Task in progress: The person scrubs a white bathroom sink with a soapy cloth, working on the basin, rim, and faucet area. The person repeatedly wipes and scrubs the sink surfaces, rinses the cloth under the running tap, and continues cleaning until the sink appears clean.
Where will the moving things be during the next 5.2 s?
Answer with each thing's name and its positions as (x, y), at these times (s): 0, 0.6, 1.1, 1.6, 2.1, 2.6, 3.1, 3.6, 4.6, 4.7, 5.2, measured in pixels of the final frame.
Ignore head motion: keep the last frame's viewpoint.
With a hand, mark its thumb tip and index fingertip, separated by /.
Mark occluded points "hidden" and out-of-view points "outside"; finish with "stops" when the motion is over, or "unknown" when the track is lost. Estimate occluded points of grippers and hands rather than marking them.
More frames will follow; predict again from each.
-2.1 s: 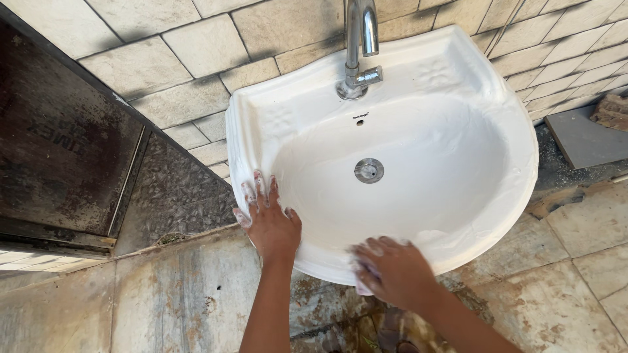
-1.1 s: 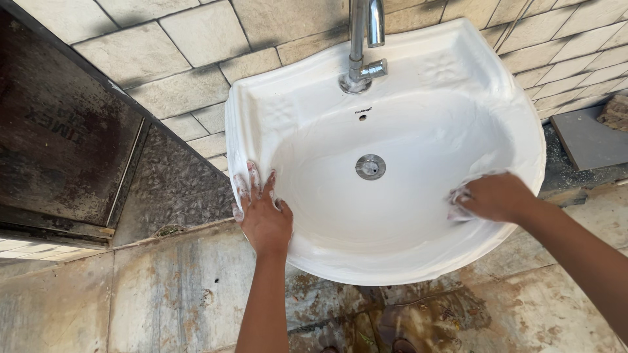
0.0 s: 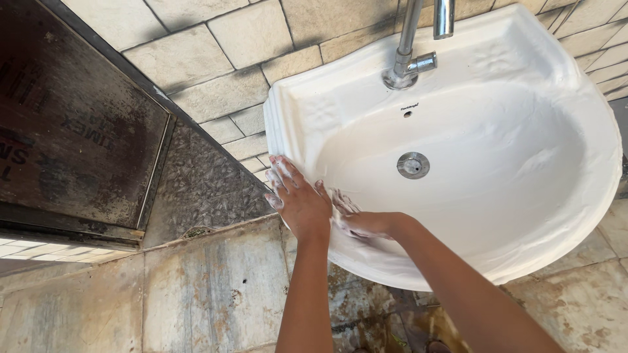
soapy purple and white cloth: (346, 216) (353, 255) (558, 196) (561, 70) (515, 44) (490, 60) (476, 79) (370, 117) (340, 106) (322, 121) (320, 109)
left hand: (316, 183)/(279, 161) (317, 175)/(275, 152) (321, 188)/(280, 160) (330, 178)/(272, 150) (339, 143)/(291, 108) (305, 120)/(294, 100) (299, 124)/(293, 97) (293, 122)/(284, 100) (289, 128)/(283, 104) stops
right hand: (340, 222)/(340, 221) (338, 266)/(351, 232) (542, 216)/(520, 181) (548, 79)/(575, 34) (485, 50)/(511, 14) (465, 73)/(472, 48) (453, 89)/(468, 69) (364, 128)/(360, 106) (326, 117)/(325, 98) (324, 131)/(313, 111) (319, 106)/(315, 83)

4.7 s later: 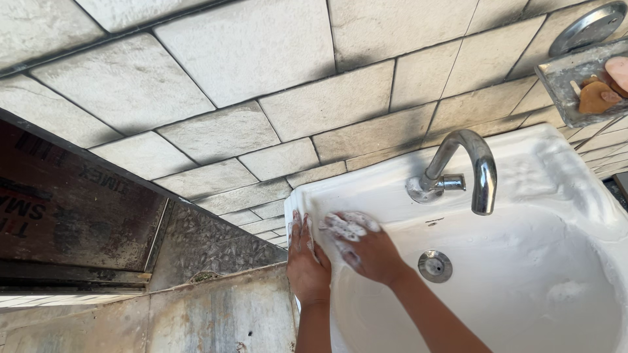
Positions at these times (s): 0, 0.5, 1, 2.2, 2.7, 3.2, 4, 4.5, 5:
soapy purple and white cloth: (345, 232) (346, 235) (360, 232) (338, 231) (339, 198) (332, 217) (335, 201) (330, 200) (391, 185)
left hand: (312, 244)/(305, 219) (312, 242)/(304, 219) (314, 245)/(306, 219) (311, 246)/(295, 221) stops
right hand: (347, 246)/(337, 222) (346, 232)/(341, 207) (389, 229)/(381, 210) (335, 253)/(329, 234) (334, 218)/(322, 192) (338, 235)/(330, 202) (345, 231)/(325, 209) (342, 231)/(319, 208) (391, 218)/(379, 192)

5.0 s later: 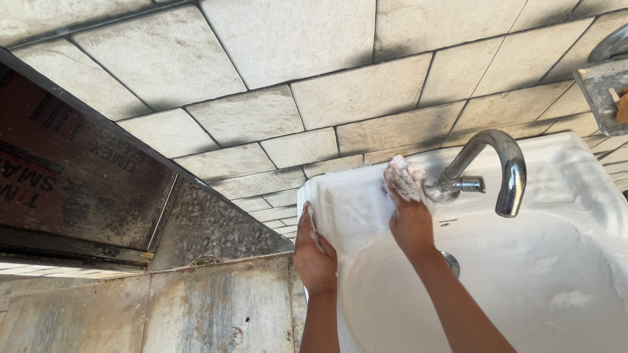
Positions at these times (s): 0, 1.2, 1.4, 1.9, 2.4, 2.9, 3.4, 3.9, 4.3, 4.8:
soapy purple and white cloth: (404, 180) (314, 191) (310, 244) (315, 228) (398, 197) (428, 195) (415, 198) (440, 207) (388, 211) (359, 302)
left hand: (315, 236)/(306, 204) (351, 284)/(307, 263) (357, 301)/(305, 281) (359, 296)/(303, 272) (358, 261)/(308, 223) (338, 215)/(305, 194) (331, 219)/(305, 195) stops
right hand: (401, 213)/(391, 187) (307, 215)/(307, 207) (309, 271)/(303, 267) (301, 255)/(297, 250) (386, 215)/(382, 190) (403, 212)/(405, 192) (395, 210)/(387, 188) (423, 212)/(426, 188) (385, 229)/(371, 204) (347, 318)/(347, 280)

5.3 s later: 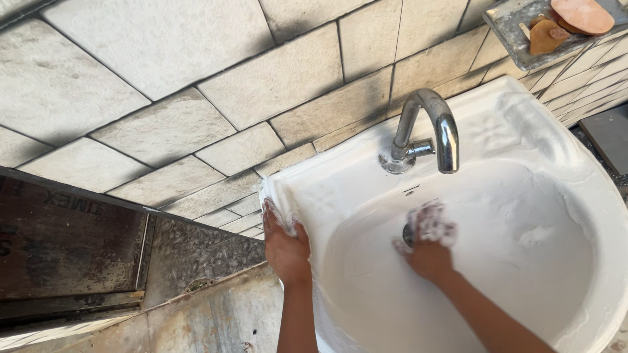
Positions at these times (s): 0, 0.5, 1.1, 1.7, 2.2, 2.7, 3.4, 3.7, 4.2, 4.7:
soapy purple and white cloth: (430, 226) (473, 258) (371, 325) (408, 312) (522, 239) (462, 299) (498, 262) (470, 287) (505, 275) outside
left hand: (296, 223)/(267, 209) (295, 224)/(267, 208) (350, 315)/(307, 283) (374, 333)/(366, 310) (372, 327)/(360, 308) (368, 328)/(355, 310) (389, 338)/(375, 325) (384, 337)/(373, 324) (381, 325)/(362, 313) (377, 321)/(354, 311)
right hand: (393, 240)/(415, 208) (457, 291)/(445, 253) (376, 352)/(366, 323) (398, 346)/(382, 315) (508, 279)/(500, 248) (455, 333)/(443, 296) (491, 296)/(473, 257) (470, 322)/(452, 287) (516, 299)/(484, 279) outside/(448, 339)

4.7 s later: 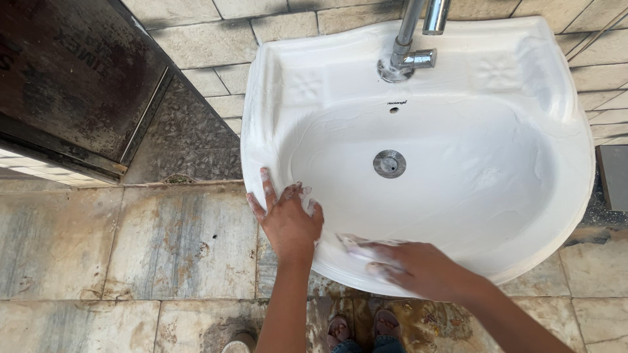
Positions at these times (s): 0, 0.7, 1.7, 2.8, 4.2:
soapy purple and white cloth: (368, 255) (333, 204) (446, 178) (446, 178) (434, 181)
left hand: (314, 206)/(298, 195) (313, 202)/(297, 189) (365, 130)/(372, 120) (406, 105)/(409, 105) (381, 217)/(375, 197)
right hand: (379, 272)/(373, 251) (333, 234)/(334, 224) (427, 72)/(418, 55) (444, 72)/(431, 75) (436, 209)/(432, 174)

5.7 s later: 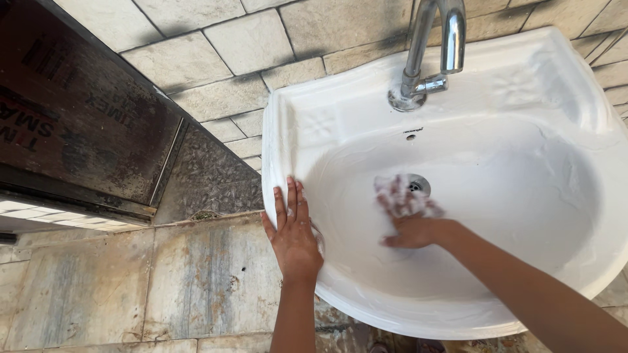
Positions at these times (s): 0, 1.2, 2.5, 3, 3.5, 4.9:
soapy purple and white cloth: (404, 201) (519, 195) (473, 314) (505, 274) (536, 159) (439, 258)
left hand: (303, 226)/(297, 180) (303, 224)/(294, 178) (301, 222)/(293, 181) (317, 241)/(291, 207) (320, 230)/(261, 209) (317, 192)/(252, 176)
right hand: (386, 243)/(386, 199) (507, 230)/(488, 201) (443, 341)/(436, 320) (478, 287)/(472, 279) (533, 173)/(522, 156) (460, 260)/(440, 248)

